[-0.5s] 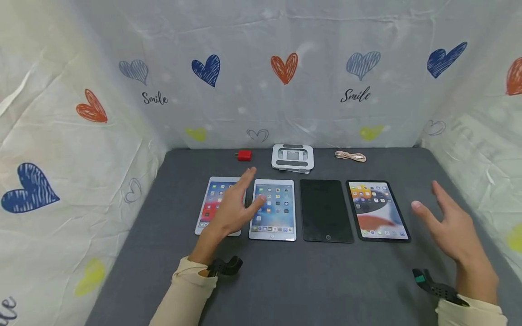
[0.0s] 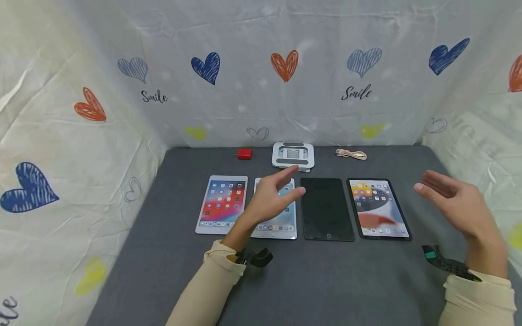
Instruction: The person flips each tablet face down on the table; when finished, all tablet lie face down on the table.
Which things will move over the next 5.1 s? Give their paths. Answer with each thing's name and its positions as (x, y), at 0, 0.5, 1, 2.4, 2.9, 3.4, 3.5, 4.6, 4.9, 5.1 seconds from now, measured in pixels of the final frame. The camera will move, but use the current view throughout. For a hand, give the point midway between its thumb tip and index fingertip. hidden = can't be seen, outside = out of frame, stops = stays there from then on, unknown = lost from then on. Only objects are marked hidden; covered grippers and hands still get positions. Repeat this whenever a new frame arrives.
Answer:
silver-gray tablet with thin black bezel: (378, 209) (378, 209) (378, 209) (395, 208) (395, 203) (388, 199) (387, 199) (360, 199) (359, 204) (365, 207)
left hand: (299, 178) (334, 184) (349, 197) (370, 205) (374, 185) (381, 177) (382, 176) (348, 169) (344, 173) (344, 180)
right hand: (421, 178) (413, 183) (405, 192) (421, 195) (422, 183) (408, 175) (404, 174) (380, 185) (383, 196) (386, 198)

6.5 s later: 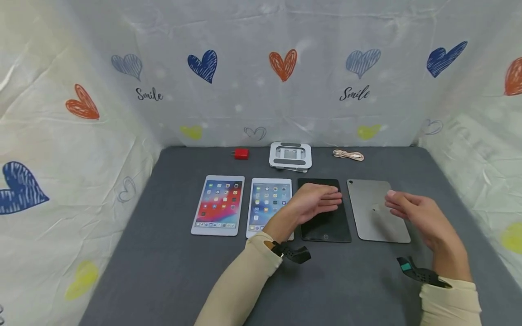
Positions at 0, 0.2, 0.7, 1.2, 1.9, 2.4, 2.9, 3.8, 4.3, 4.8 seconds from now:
dark gray tablet with black unlit screen: (324, 210) (324, 210) (324, 210) (324, 210) (327, 210) (339, 210) (355, 208) (348, 204) (340, 202) (330, 203)
left hand: (336, 190) (323, 188) (296, 189) (296, 194) (300, 194) (312, 196) (316, 188) (343, 176) (336, 174) (320, 175)
right hand: (387, 195) (376, 195) (353, 197) (346, 200) (349, 196) (360, 194) (377, 194) (362, 182) (346, 179) (336, 183)

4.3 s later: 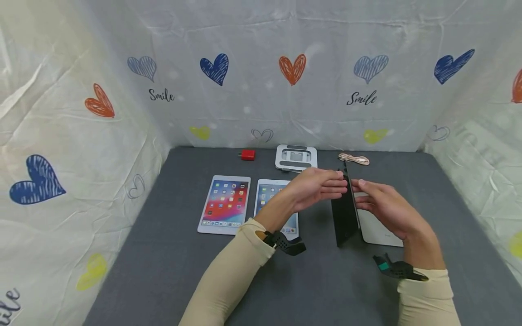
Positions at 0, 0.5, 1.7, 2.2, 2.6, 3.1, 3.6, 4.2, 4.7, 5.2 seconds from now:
dark gray tablet with black unlit screen: (346, 204) (336, 204) (326, 211) (331, 212) stops
white and gold tablet with blue wallpaper: (277, 210) (277, 210) (277, 210) (277, 210) (277, 210) (277, 210) (277, 210) (276, 209) (283, 208) (305, 207)
left hand: (342, 176) (326, 177) (304, 190) (309, 192) (304, 193) (269, 189) (250, 193) (255, 196) (261, 197) (269, 192)
right hand: (352, 182) (342, 185) (345, 204) (350, 205) (344, 199) (320, 198) (302, 200) (299, 200) (303, 196) (323, 191)

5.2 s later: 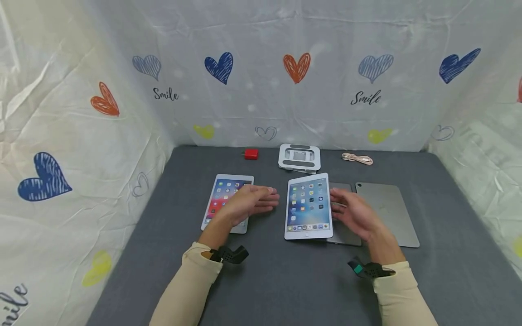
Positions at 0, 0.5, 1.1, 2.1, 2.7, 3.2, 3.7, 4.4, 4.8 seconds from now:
white and gold tablet with blue wallpaper: (308, 206) (309, 204) (300, 199) (280, 198) (274, 205) (281, 208) stops
left hand: (273, 191) (290, 183) (296, 174) (266, 168) (254, 182) (261, 188) (264, 191) (222, 191) (200, 187)
right hand: (327, 191) (326, 183) (309, 176) (302, 187) (304, 200) (307, 201) (309, 199) (285, 193) (264, 192)

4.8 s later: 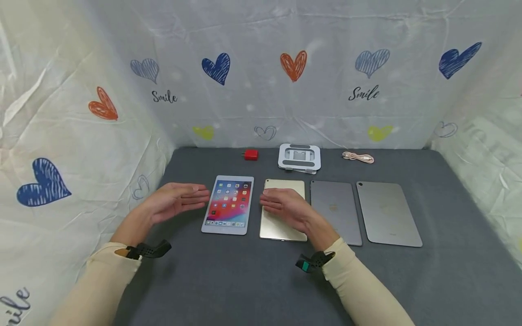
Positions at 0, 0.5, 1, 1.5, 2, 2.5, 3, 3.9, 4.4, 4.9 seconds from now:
white and gold tablet with red wallpaper: (228, 205) (228, 205) (229, 205) (235, 205) (252, 209) (259, 209) (250, 206) (235, 202) (228, 204) (222, 210)
left hand: (199, 188) (199, 192) (204, 193) (211, 194) (227, 195) (247, 186) (246, 178) (225, 176) (210, 177) (204, 189)
right hand: (263, 193) (250, 196) (255, 191) (257, 189) (274, 191) (279, 187) (261, 181) (241, 183) (248, 195) (252, 204)

